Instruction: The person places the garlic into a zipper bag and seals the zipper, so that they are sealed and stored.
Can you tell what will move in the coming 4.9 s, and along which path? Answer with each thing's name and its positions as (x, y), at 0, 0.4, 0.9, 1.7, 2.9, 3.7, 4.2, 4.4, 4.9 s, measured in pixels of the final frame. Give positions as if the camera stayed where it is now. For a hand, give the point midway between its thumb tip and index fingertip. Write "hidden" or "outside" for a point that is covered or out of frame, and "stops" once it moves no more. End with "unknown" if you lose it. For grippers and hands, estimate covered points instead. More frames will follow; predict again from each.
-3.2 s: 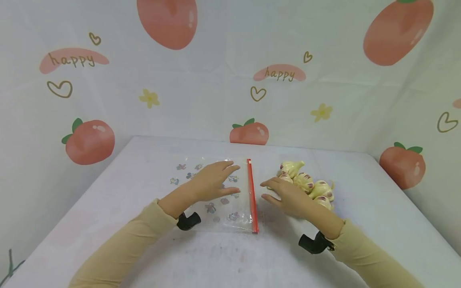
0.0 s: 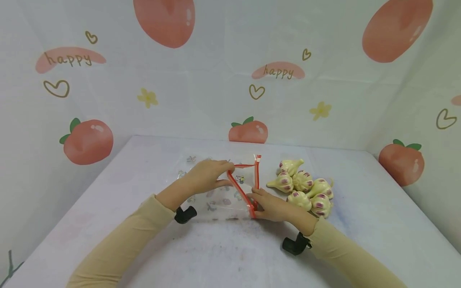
garlic bulb with purple streaks: (284, 184) (284, 184) (284, 184) (284, 184) (284, 183) (283, 183) (284, 182) (284, 180) (284, 174)
right hand: (248, 207) (248, 206) (250, 202) (277, 180) (280, 180) (281, 182) (282, 181) (283, 179) (284, 175)

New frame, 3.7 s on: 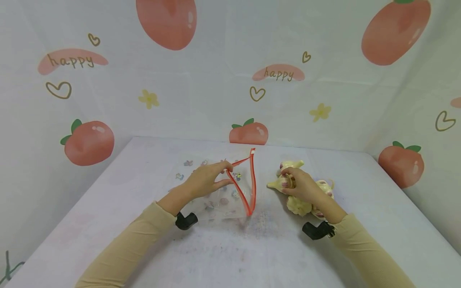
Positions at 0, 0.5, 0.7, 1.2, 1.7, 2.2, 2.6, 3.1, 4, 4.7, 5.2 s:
garlic bulb with purple streaks: (284, 184) (284, 183) (284, 181) (285, 175) (284, 171) (280, 171) (274, 172) (266, 175) (253, 181) (247, 183) (245, 185)
right hand: (281, 183) (282, 182) (283, 181) (284, 176) (284, 172) (280, 171) (275, 173) (266, 176) (252, 181) (246, 184) (244, 184)

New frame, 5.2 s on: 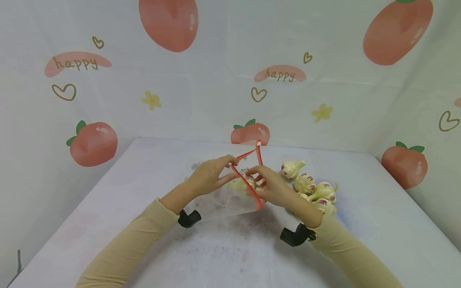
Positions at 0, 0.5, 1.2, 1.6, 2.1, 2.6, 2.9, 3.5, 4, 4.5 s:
garlic bulb with purple streaks: (246, 185) (244, 188) (232, 190) stops
right hand: (245, 184) (244, 184) (248, 182) (255, 179) (268, 176) (282, 178) (289, 182) (294, 194) (295, 201) (295, 203)

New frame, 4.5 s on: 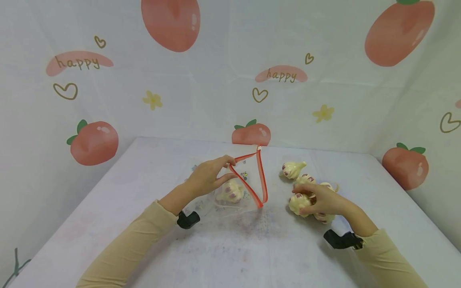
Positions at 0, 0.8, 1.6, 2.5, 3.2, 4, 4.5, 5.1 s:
garlic bulb with purple streaks: (300, 204) (299, 200) (296, 190) (291, 179) (283, 177) (274, 179) (267, 181) (262, 183)
right hand: (296, 204) (295, 201) (293, 191) (290, 180) (281, 179) (271, 181) (264, 183) (258, 184)

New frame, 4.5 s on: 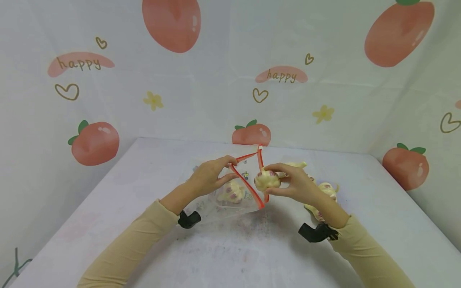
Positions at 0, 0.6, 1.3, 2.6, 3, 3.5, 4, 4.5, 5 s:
garlic bulb with purple streaks: (267, 181) (262, 183) (256, 187) (248, 190) (248, 191) (246, 195) stops
right hand: (264, 183) (258, 184) (252, 187) (245, 190) (245, 191) (250, 188) (261, 186) (273, 184) (287, 183)

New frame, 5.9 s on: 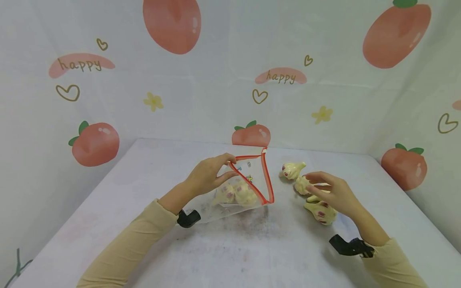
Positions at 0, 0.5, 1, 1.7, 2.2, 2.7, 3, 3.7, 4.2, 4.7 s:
garlic bulb with purple streaks: (324, 212) (324, 212) (324, 212) (324, 212) (323, 212) (323, 211) (322, 208) (317, 198) (314, 194) (307, 189)
right hand: (306, 184) (320, 190) (324, 199) (323, 208) (322, 209) (321, 210) (321, 208) (315, 198) (313, 193) (307, 189)

